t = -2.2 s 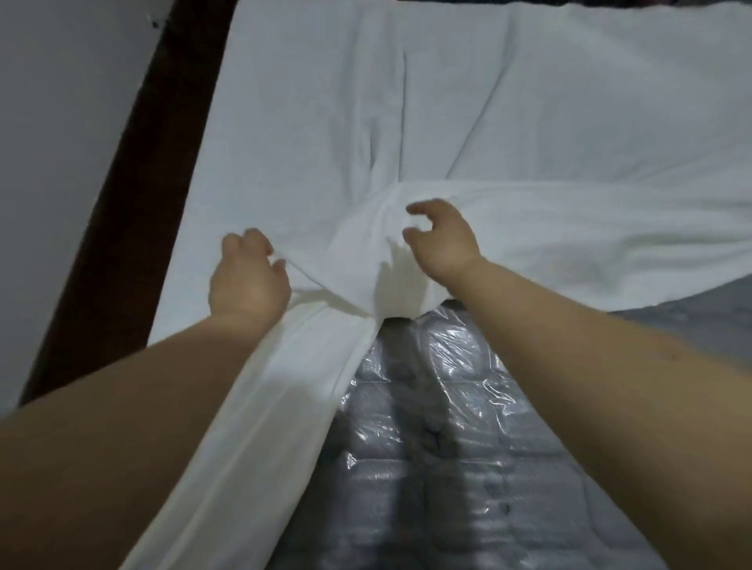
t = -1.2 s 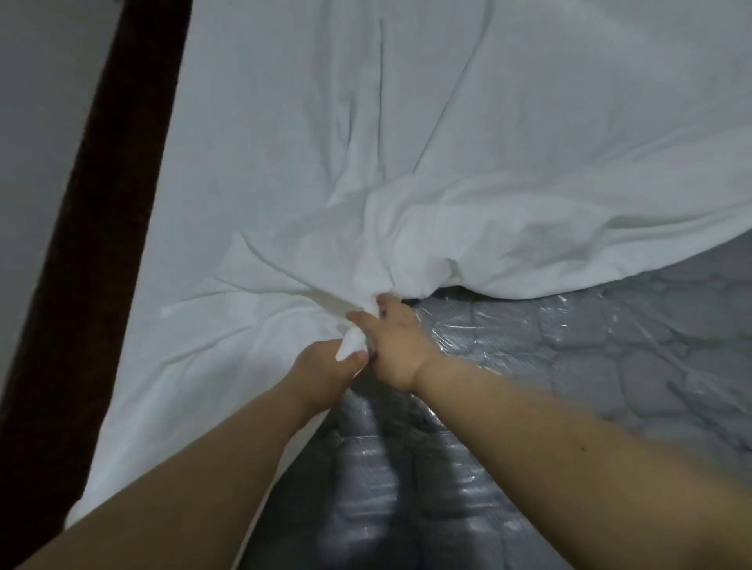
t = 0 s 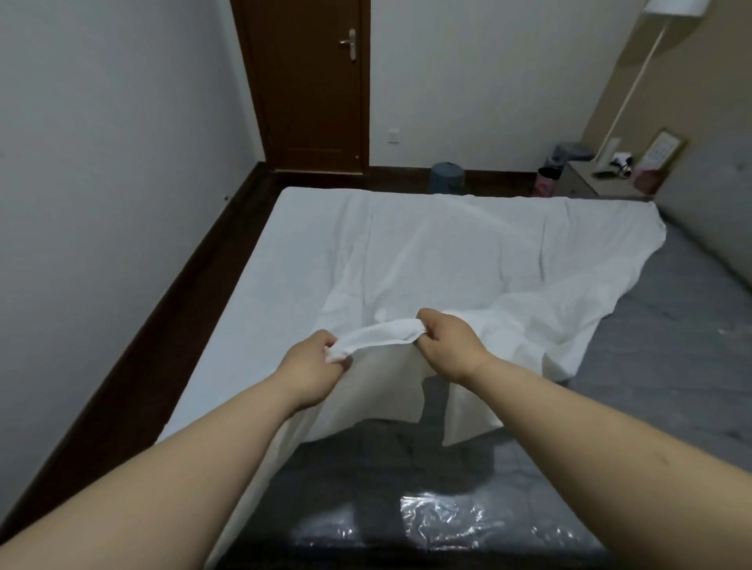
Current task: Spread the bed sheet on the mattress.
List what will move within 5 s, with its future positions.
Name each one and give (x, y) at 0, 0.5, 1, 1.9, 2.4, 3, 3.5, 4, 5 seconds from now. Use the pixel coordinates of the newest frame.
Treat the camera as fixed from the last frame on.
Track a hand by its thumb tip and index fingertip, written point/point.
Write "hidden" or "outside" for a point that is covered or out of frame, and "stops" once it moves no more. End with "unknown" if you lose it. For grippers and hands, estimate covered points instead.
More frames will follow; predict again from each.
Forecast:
white bed sheet: (435, 276) (448, 312) (440, 283) (439, 302) (447, 314) (426, 313) (478, 308) (522, 281) (604, 315)
left hand: (347, 349)/(342, 354) (359, 382)/(373, 389) (338, 385)/(339, 401) (335, 362)/(333, 395) (296, 458)/(277, 471) (352, 454)/(310, 396) (431, 391)/(441, 392) (528, 390)/(474, 346) (724, 351)/(720, 368)
right hand: (419, 330)/(426, 340) (420, 441)/(447, 405) (525, 282)/(530, 284) (479, 349)/(465, 344) (437, 412)/(449, 400) (413, 365)/(413, 377) (518, 388)/(505, 381) (576, 302)/(568, 311) outside

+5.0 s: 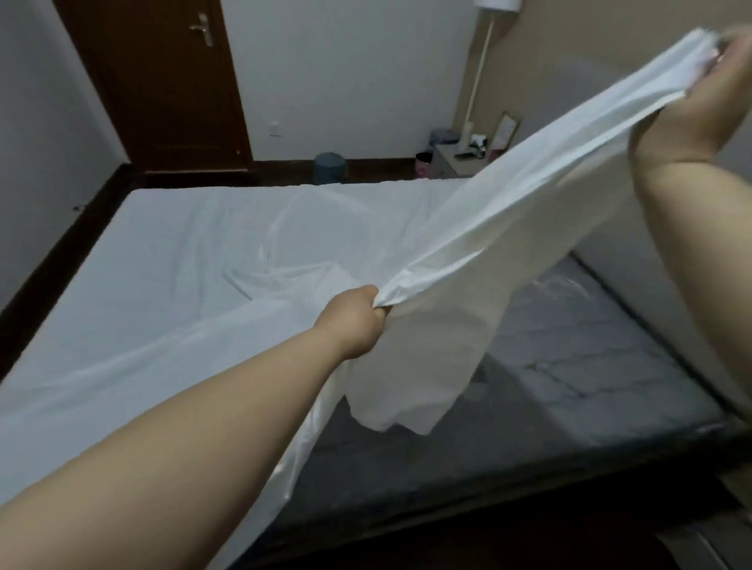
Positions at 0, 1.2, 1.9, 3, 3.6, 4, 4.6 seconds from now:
white bed sheet: (311, 282) (476, 337) (462, 302) (516, 276) (660, 267) (663, 269) (729, 256)
left hand: (384, 299)/(378, 315) (594, 458)/(568, 455) (564, 393)/(547, 391) (583, 356)/(579, 355) outside (718, 351)/(703, 349) outside
right hand: (695, 68)/(671, 87) outside (653, 406)/(645, 415) (635, 330)/(643, 342) outside/(751, 338) outside outside

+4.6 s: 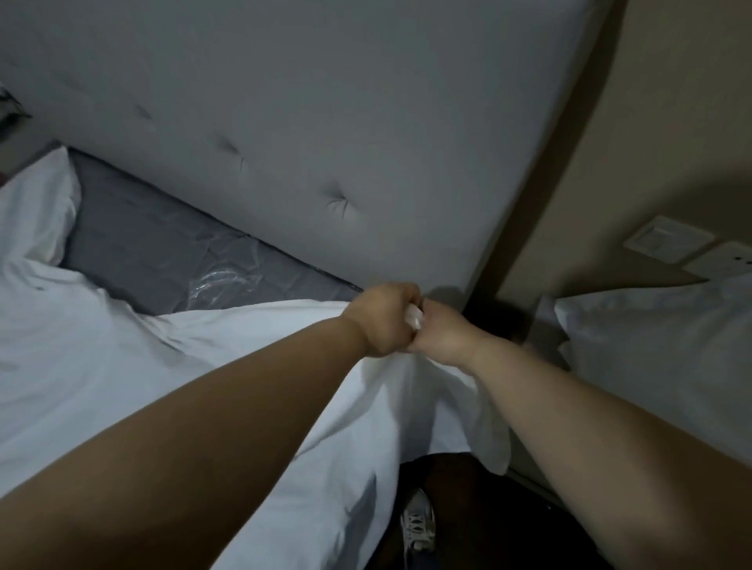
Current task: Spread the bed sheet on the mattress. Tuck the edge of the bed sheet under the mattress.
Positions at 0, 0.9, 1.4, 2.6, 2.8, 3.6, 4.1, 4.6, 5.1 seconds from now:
white bed sheet: (112, 370) (86, 345) (232, 268) (97, 411) (97, 411) (97, 411) outside hidden outside
left hand: (409, 323)/(413, 314) (214, 329)/(207, 327) (374, 264)/(374, 225) outside unknown
right hand: (396, 342)/(393, 317) (370, 351)/(391, 366) (508, 328)/(523, 316) outside outside unknown

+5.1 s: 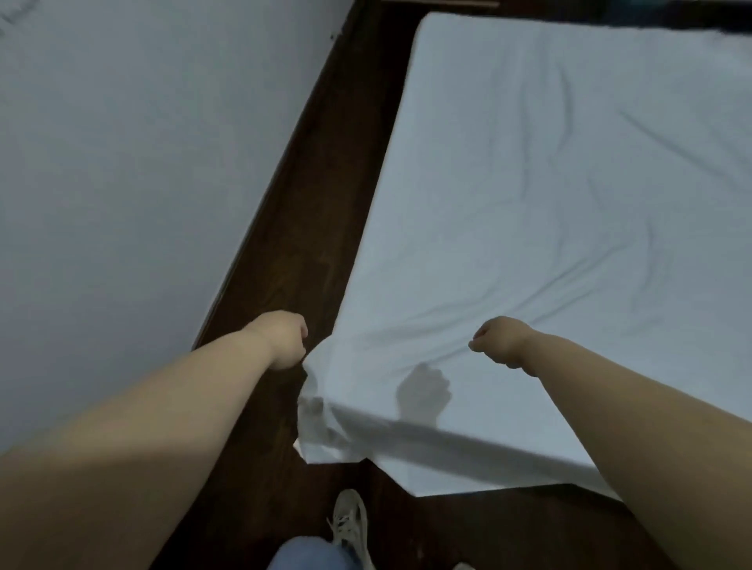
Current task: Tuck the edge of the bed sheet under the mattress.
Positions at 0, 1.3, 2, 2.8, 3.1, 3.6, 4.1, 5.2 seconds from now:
white bed sheet: (576, 223) (576, 223) (576, 223) (491, 4) (745, 314) stops
left hand: (301, 345)/(305, 330) outside outside (417, 18)/(429, 23) outside outside outside outside
right hand: (474, 341)/(483, 349) (388, 7)/(395, 26) outside (445, 30)/(458, 35) outside outside outside outside

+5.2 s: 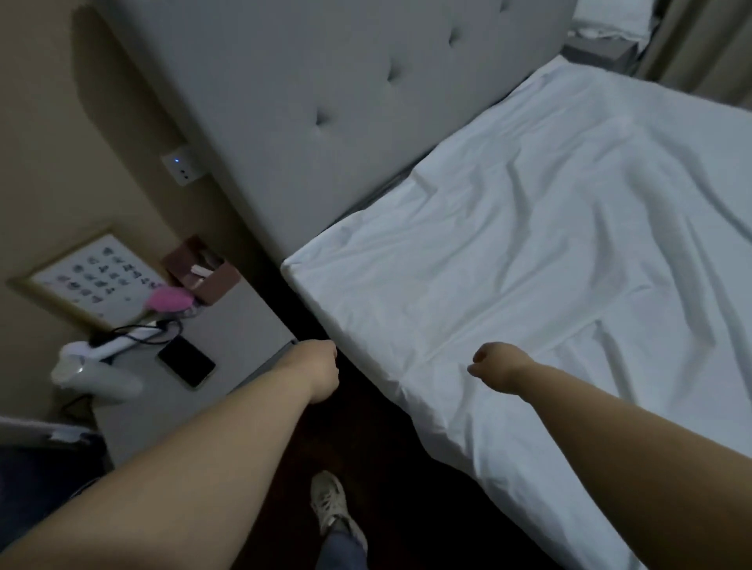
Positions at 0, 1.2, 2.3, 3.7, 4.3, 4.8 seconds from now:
white bed sheet: (587, 259) (411, 271) (529, 364) (510, 396) (490, 371) (632, 422)
left hand: (333, 364)/(334, 359) (265, 261)/(269, 260) (316, 382)/(320, 369) (385, 351)/(378, 332) (337, 350)/(334, 341) (528, 478)/(517, 446)
right hand: (472, 363)/(481, 366) (347, 356)/(346, 357) outside (520, 515)/(522, 523) (501, 514)/(506, 518) outside

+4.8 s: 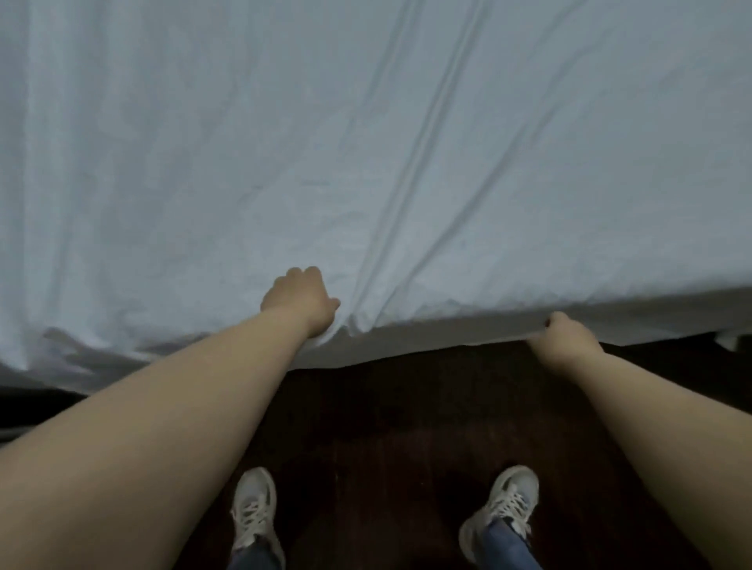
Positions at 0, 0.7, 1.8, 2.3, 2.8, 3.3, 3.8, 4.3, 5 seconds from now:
white bed sheet: (364, 153) (486, 198) (585, 120) (721, 151) (745, 157) (303, 89) stops
left hand: (336, 294)/(310, 277) (393, 293)/(385, 296) (506, 298)/(483, 295) (711, 268)/(657, 253) (702, 259)/(700, 270) (686, 319)/(665, 315) (585, 390)/(538, 368) outside outside
right hand: (530, 334)/(551, 324) (592, 288)/(589, 306) (743, 322)/(741, 337) outside outside outside outside/(729, 280) (185, 276)/(229, 280) outside

